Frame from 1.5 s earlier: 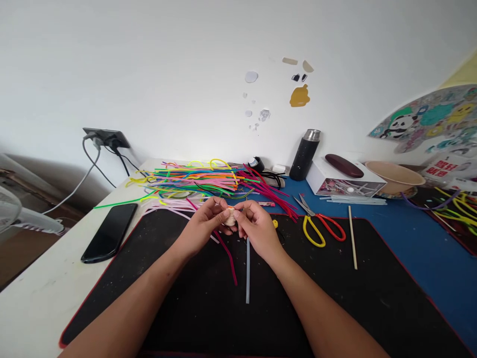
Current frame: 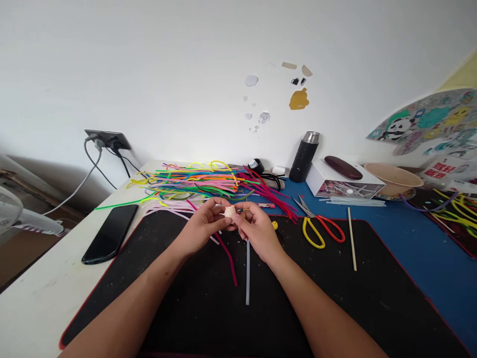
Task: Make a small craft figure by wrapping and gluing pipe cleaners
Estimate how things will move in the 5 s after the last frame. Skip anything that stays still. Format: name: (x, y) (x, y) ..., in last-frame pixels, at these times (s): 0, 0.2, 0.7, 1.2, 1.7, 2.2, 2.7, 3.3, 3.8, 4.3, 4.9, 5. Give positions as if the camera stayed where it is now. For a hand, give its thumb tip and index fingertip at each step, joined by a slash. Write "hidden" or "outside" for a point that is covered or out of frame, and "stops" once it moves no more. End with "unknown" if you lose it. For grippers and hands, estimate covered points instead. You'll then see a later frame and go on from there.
small peach pipe cleaner figure: (230, 212) (230, 212) (230, 215) (230, 214) (231, 213) (227, 211) (224, 212) (224, 213) (225, 215) (226, 215) (222, 207) (221, 207)
left hand: (235, 220)/(229, 208) (234, 221)/(229, 209) (236, 221)/(230, 212) (235, 220)/(230, 212) (238, 219)/(231, 211) (231, 212)/(227, 199) (228, 208)/(229, 203) (229, 209)/(230, 205) (231, 211)/(232, 208) (231, 212)/(232, 209) (223, 204)/(225, 197) (222, 203)/(223, 198)
right hand: (233, 213)/(235, 210) (232, 214)/(234, 210) (230, 216)/(235, 213) (231, 216)/(236, 213) (233, 213)/(237, 212) (241, 206)/(240, 210) (240, 205)/(239, 211) (239, 206)/(239, 212) (237, 208)/(238, 213) stops

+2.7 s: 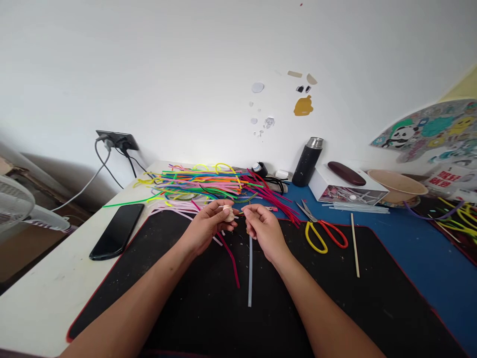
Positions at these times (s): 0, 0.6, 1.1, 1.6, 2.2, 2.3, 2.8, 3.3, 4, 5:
right hand: (244, 207)/(243, 213) (243, 208)/(242, 214) (242, 210)/(242, 215) (241, 211)/(240, 216) (241, 211)/(240, 215) (240, 211)/(240, 215) (234, 218)/(237, 218) (235, 217)/(239, 219) (238, 212)/(238, 215) (239, 211)/(238, 214)

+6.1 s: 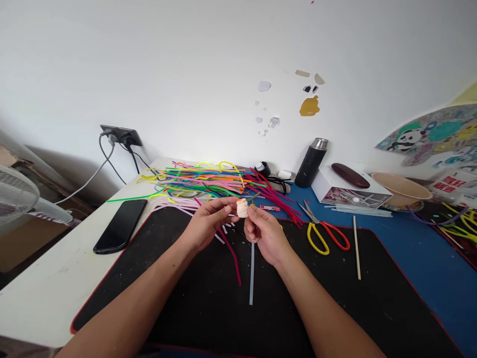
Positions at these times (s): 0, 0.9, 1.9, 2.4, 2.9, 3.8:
left hand: (234, 208)/(237, 201) (237, 212)/(238, 201) (236, 209)/(238, 198) (239, 213)/(240, 201) (242, 213)/(245, 208) (243, 217)/(247, 209)
right hand: (248, 207)/(247, 219) (243, 210)/(243, 213) (243, 210)/(239, 215) (242, 212)/(240, 216) (240, 212)/(238, 215) (241, 212)/(237, 216)

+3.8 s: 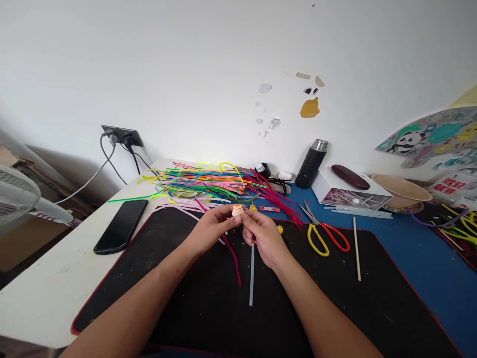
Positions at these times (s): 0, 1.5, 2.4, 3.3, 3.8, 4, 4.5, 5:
small peach pipe cleaner figure: (238, 212) (238, 212) (229, 206) (238, 215) stops
left hand: (244, 218)/(247, 210) (238, 211)/(244, 211) (233, 207)/(237, 202) (244, 219)/(238, 208) (246, 222)/(237, 209) stops
right hand: (241, 213)/(237, 217) (244, 211)/(242, 220) (248, 207)/(243, 213) (240, 214)/(237, 206) (240, 214)/(236, 213) stops

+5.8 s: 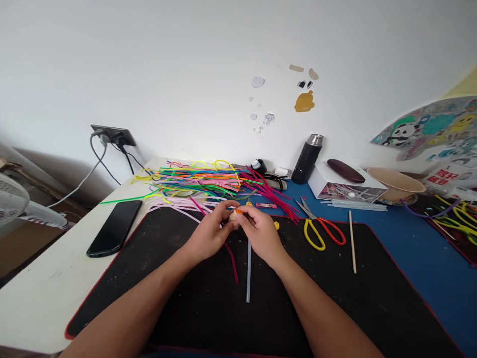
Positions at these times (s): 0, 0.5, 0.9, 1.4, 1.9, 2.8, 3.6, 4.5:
left hand: (240, 219)/(240, 207) (242, 221)/(241, 208) (243, 224)/(241, 209) (243, 229)/(244, 208) (236, 223)/(237, 210) (241, 224)/(242, 215) (242, 223)/(242, 212) (234, 210)/(235, 197)
right hand: (235, 213)/(232, 214) (236, 212)/(233, 212) (237, 211)/(235, 211) (238, 210)/(237, 212) (238, 210)/(236, 212) (232, 216)/(231, 215) (235, 213)/(234, 212) (242, 206)/(237, 205)

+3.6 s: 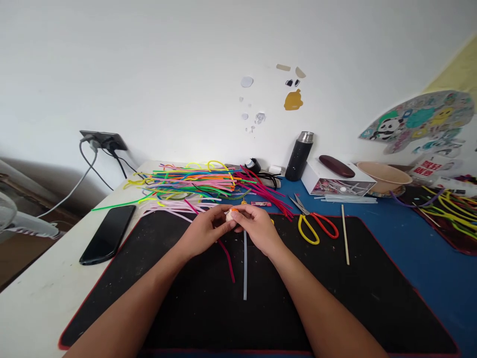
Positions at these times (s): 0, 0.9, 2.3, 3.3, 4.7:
small peach pipe cleaner figure: (231, 215) (227, 209) (227, 212) (229, 213) (204, 198)
left hand: (236, 222)/(236, 211) (227, 210)/(229, 197) (229, 213)/(231, 204) (231, 214)/(235, 210) (207, 194)/(207, 188)
right hand: (229, 212)/(228, 212) (234, 205)/(230, 204) (229, 212)/(228, 209) (229, 211)/(228, 211) (218, 246)/(222, 243)

